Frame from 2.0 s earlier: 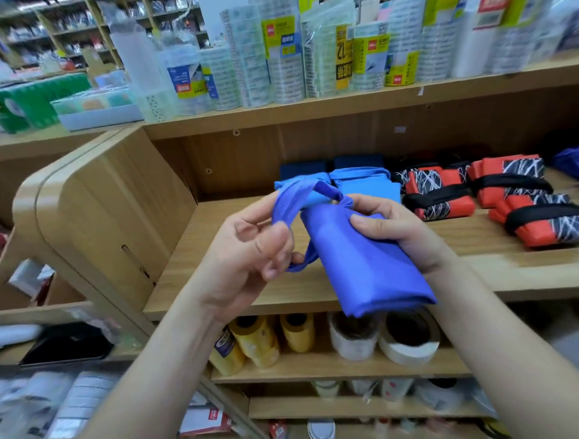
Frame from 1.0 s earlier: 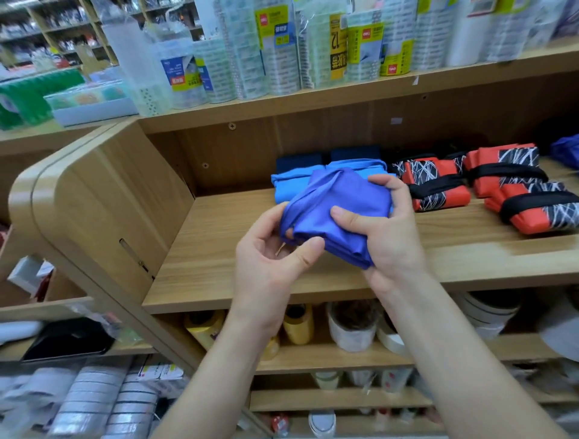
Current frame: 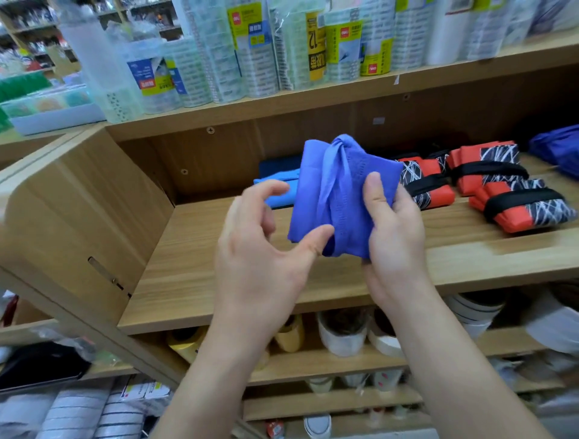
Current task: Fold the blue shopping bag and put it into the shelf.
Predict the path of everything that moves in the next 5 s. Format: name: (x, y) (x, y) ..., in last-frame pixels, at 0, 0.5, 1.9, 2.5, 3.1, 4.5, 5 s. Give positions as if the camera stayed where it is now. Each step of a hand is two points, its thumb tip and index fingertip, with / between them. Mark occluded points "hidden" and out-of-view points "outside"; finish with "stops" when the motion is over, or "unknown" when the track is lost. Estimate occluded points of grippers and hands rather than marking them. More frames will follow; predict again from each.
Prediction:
dark blue shopping bag: (342, 196) (385, 230) outside outside outside hidden hidden
left hand: (331, 227)/(298, 193) (340, 245)/(357, 209) outside outside outside outside outside
right hand: (366, 176)/(350, 178) (496, 166)/(397, 185) outside outside outside unknown

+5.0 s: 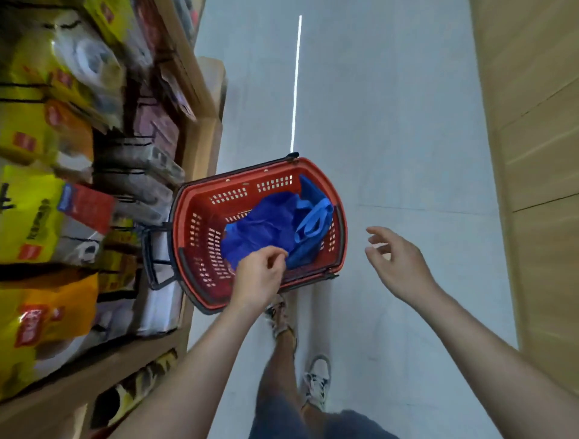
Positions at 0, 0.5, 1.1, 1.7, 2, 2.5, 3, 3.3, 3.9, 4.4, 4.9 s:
light blue shopping bag: (312, 222) (313, 197) (304, 190) (259, 122) (229, 61) outside hidden hidden hidden hidden hidden
left hand: (281, 255)/(288, 255) (327, 209)/(322, 202) (293, 181)/(281, 139) (243, 94)/(249, 77) (124, 142)/(105, 118) unknown
right hand: (367, 247)/(364, 230) (337, 214)/(328, 199) (322, 188)/(309, 177) (268, 104)/(241, 51) outside outside unknown

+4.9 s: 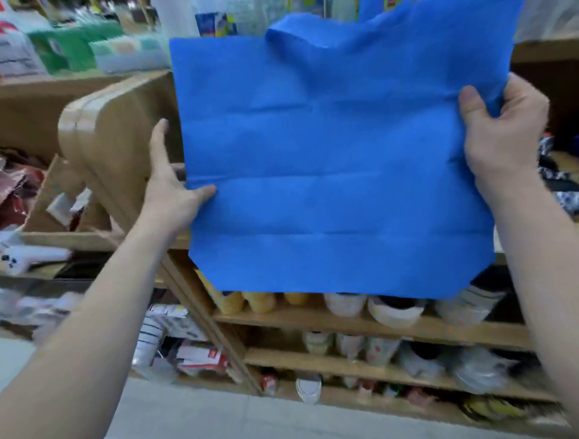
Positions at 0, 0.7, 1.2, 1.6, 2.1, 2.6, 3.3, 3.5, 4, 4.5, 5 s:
light blue shopping bag: (339, 158) (322, 175) (318, 182) (321, 185) (323, 185) (322, 200) (324, 207) (321, 205) (323, 207) (318, 207) (312, 214)
left hand: (215, 188)/(169, 125) (233, 240)/(266, 214) (222, 215)/(217, 216) (236, 229)/(245, 218) (212, 242)/(228, 224) (209, 195)/(199, 190) (230, 262)/(239, 210) (205, 236)/(227, 218) (269, 232)/(289, 206) (302, 205)/(308, 184) (301, 229)/(320, 182)
right hand: (465, 85)/(468, 91) (377, 225)/(367, 169) (406, 220)/(402, 245) (412, 223)/(408, 209) (435, 262)/(408, 234) (438, 203)/(447, 190) (405, 274)/(406, 219) (438, 255)/(414, 224) (420, 222)/(444, 235) (406, 190)/(424, 173) (387, 175)/(401, 101)

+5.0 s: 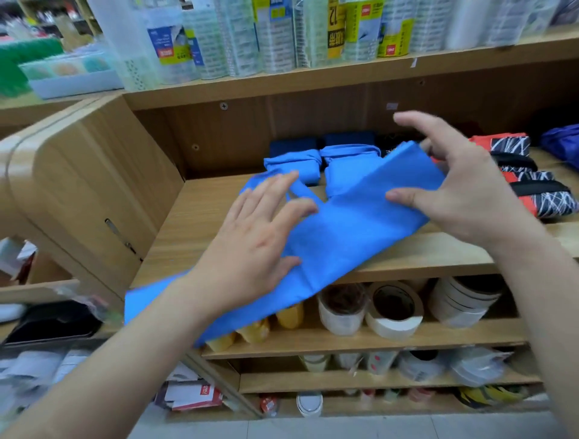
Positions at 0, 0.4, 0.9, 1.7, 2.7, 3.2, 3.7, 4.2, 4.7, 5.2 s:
light blue shopping bag: (308, 244) (293, 259) (280, 280) (272, 225) (264, 233) (274, 234) (283, 237) (341, 240) (363, 240) (395, 245)
left hand: (296, 260)/(312, 208) (271, 234)/(281, 228) (246, 270)/(263, 233) (243, 256)/(234, 227) (252, 246)/(251, 233) (272, 234)/(268, 221) (268, 256)/(267, 236) (225, 253)/(232, 227) (336, 327)/(320, 243) (303, 320)/(288, 328)
right hand: (383, 195)/(392, 117) (306, 185)/(297, 108) (312, 286)/(280, 250) (283, 233)/(299, 189) (275, 214)/(269, 195) (285, 190)/(282, 196) (254, 265)/(279, 224) (320, 255)/(346, 224) (338, 253)/(375, 219) (361, 240)/(394, 212)

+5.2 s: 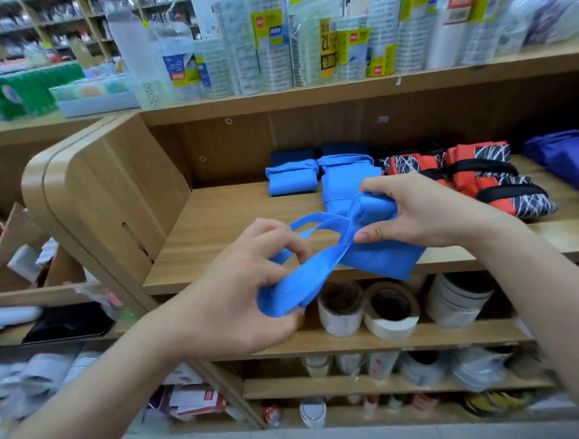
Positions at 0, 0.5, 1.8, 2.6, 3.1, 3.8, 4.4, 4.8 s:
light blue shopping bag: (380, 240) (354, 240) (383, 273) (338, 203) (339, 214) (346, 215) (354, 212) (344, 207)
left hand: (299, 306)/(285, 313) (242, 187)/(277, 162) (270, 178)/(311, 161) (281, 169)/(317, 160) (292, 199)/(306, 169) (333, 237)/(315, 209) (323, 226)/(328, 231) (314, 239)/(309, 230)
right hand: (351, 238)/(382, 213) (335, 243)/(295, 185) (376, 259)/(336, 196) (337, 207)/(338, 188) (345, 208)/(354, 183) (359, 196)/(345, 176) (352, 191)/(361, 178) (353, 183)/(368, 174)

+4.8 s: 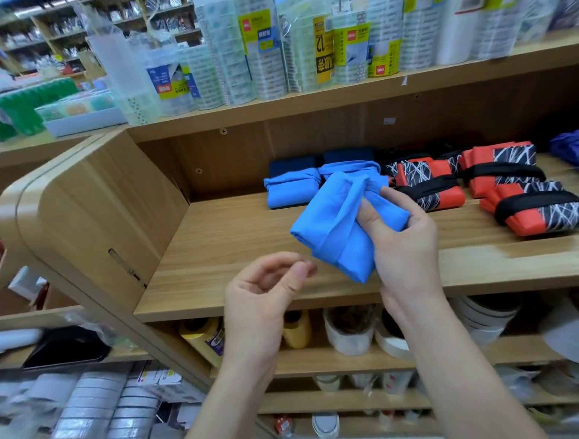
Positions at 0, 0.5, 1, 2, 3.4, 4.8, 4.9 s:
light blue shopping bag: (346, 226) (339, 257) (282, 205) (293, 213) hidden hidden hidden
left hand: (311, 269)/(306, 257) (334, 256)/(332, 233) (266, 227)/(277, 199) (287, 227)/(280, 217) outside outside outside
right hand: (355, 200)/(372, 189) (379, 196)/(351, 202) (353, 216)/(359, 169) (391, 204)/(390, 180) unknown

